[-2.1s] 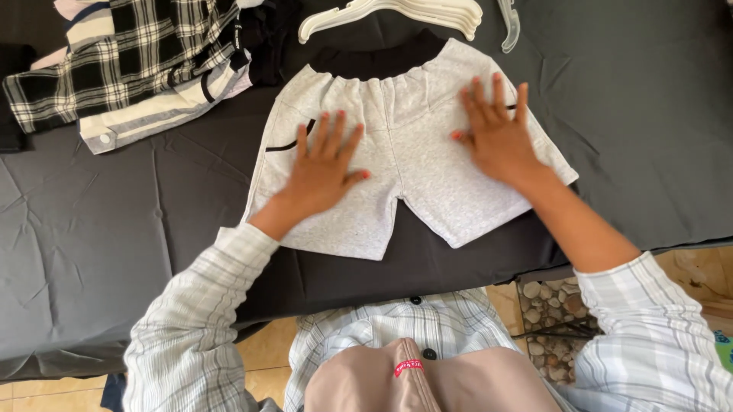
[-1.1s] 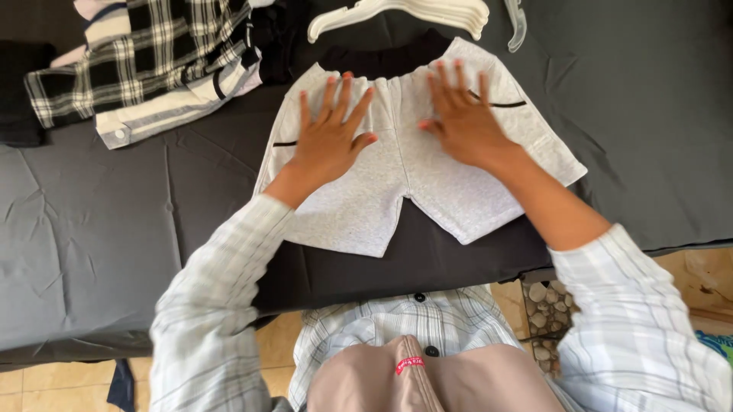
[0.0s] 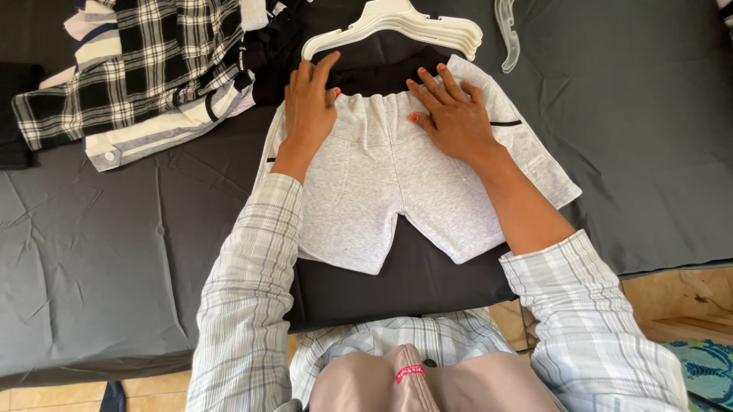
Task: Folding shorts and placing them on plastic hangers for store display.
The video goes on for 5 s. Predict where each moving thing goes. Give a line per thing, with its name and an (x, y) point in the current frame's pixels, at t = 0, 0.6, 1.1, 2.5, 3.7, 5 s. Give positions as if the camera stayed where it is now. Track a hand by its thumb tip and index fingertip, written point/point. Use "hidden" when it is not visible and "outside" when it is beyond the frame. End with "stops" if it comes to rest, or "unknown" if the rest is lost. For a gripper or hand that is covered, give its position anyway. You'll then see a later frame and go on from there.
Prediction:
clear plastic hanger: (506, 29) (506, 29) outside outside (618, 7) (618, 14)
clear plastic hanger: hidden hidden hidden (531, 8) (531, 8) (587, 17)
left hand: (332, 90)/(337, 56) (336, 95)/(343, 79) (334, 93)/(342, 75) (331, 95)/(338, 76) stops
right hand: (414, 114)/(410, 80) (429, 104)/(422, 83) (501, 23)/(506, 6) (563, 40)/(570, 31) (558, 39)/(579, 31) (587, 30)/(589, 6)

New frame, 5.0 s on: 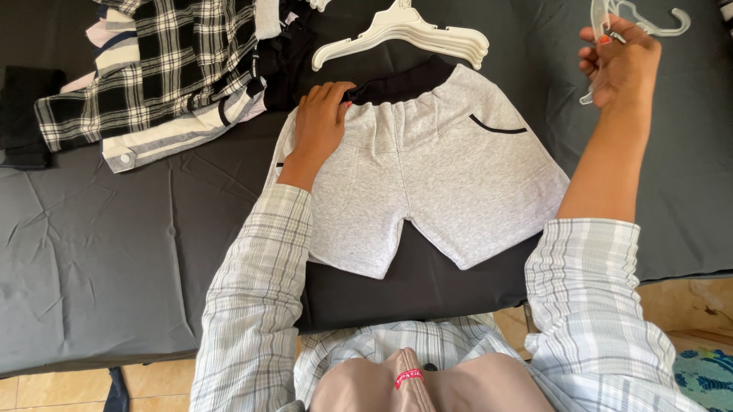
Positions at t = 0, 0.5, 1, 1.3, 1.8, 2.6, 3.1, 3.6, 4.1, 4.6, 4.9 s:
light gray shorts with black waistband: (403, 166) (403, 165) (401, 165) (403, 167) (400, 173) (404, 176) (406, 178) (405, 178) (404, 182) (405, 185) (401, 197)
clear plastic hanger: (600, 29) (651, 28) (660, 2) (644, 0) (576, 9) (541, 17) (488, 40) (472, 43) (464, 52) (483, 38) (435, 75)
left hand: (343, 104)/(353, 87) (337, 100)/(352, 70) (338, 98)/(349, 89) (345, 100)/(355, 95) (357, 99)/(364, 104) (362, 103)/(380, 117) (359, 102)/(379, 114) (351, 97)/(369, 112) (350, 99)/(361, 102) (327, 90)/(336, 87) (328, 92)/(326, 95)
right hand: (600, 41)/(602, 18) outside outside outside outside outside (555, 2)/(526, 13) (513, 3)/(500, 22) (497, 9)/(493, 18) (526, 1)/(520, 13) (467, 41)/(462, 41)

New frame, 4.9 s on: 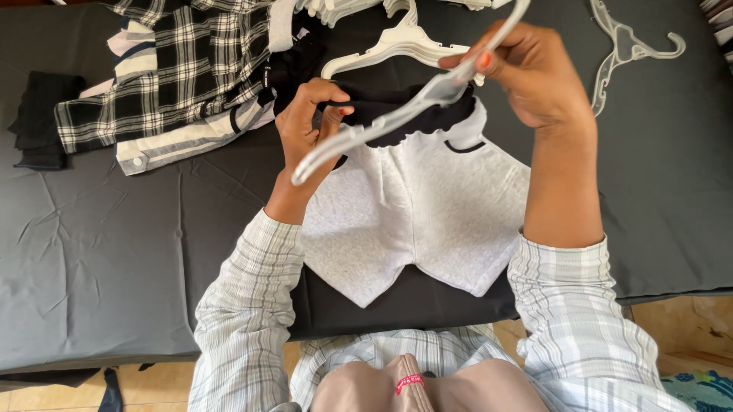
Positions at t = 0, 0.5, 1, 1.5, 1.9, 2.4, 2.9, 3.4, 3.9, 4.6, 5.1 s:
light gray shorts with black waistband: (410, 200) (404, 206) (407, 170) (406, 168) (411, 177) (412, 174) (409, 170) (421, 139) (468, 157) (406, 200) (420, 200)
clear plastic hanger: (444, 89) (423, 128) (499, 38) (484, 66) (451, 90) (447, 75) (404, 59) (423, 15) (540, 18) (403, 86) (416, 103)
left hand: (345, 101)/(345, 103) (328, 96)/(329, 100) (316, 83)/(327, 86) (333, 91)/(341, 95) (356, 103)/(363, 108) (377, 120)/(368, 71) (350, 105)/(339, 68) (321, 93)/(307, 60) (271, 136)/(256, 146) (309, 156)/(302, 139) (382, 207)/(385, 170)
right hand: (474, 58)/(470, 59) (450, 98)/(446, 86) (534, 24)/(548, 22) (499, 68)/(494, 55) (461, 93)/(458, 81) (461, 65)/(464, 43) (475, 91)/(482, 79) (552, 15)/(558, 27) (704, 80)/(693, 69) (445, 112)/(458, 93) (428, 187)/(420, 151)

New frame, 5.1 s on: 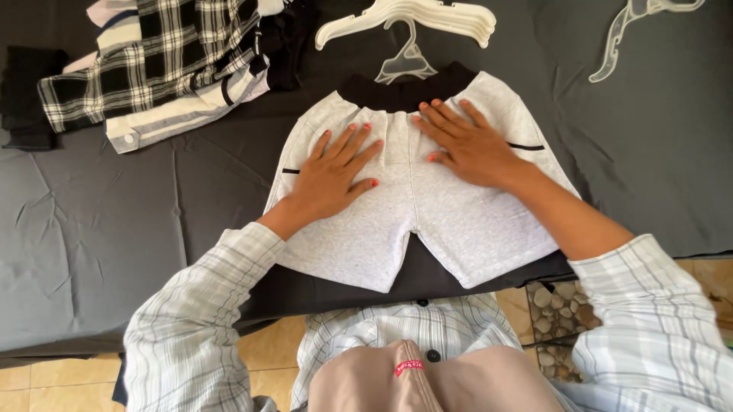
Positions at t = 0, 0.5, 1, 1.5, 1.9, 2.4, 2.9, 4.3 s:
light gray shorts with black waistband: (412, 181) (412, 181) (412, 181) (412, 181) (412, 181) (412, 181) (412, 181) (409, 164)
clear plastic hanger: (407, 63) (407, 63) (407, 63) (407, 63) (407, 63) (407, 63) (407, 63) (420, 57)
left hand: (377, 184)/(379, 144) (370, 223)/(364, 177) (354, 234)/(358, 195) (324, 188)/(306, 145) (410, 178)/(412, 129) (364, 179)/(372, 140) (334, 151)/(342, 137) (333, 102)/(360, 64)
right hand: (425, 161)/(416, 121) (455, 195)/(462, 148) (483, 207)/(481, 162) (514, 164)/(531, 120) (416, 174)/(409, 130) (496, 149)/(484, 112) (498, 131)/(491, 112) (445, 69)/(453, 69)

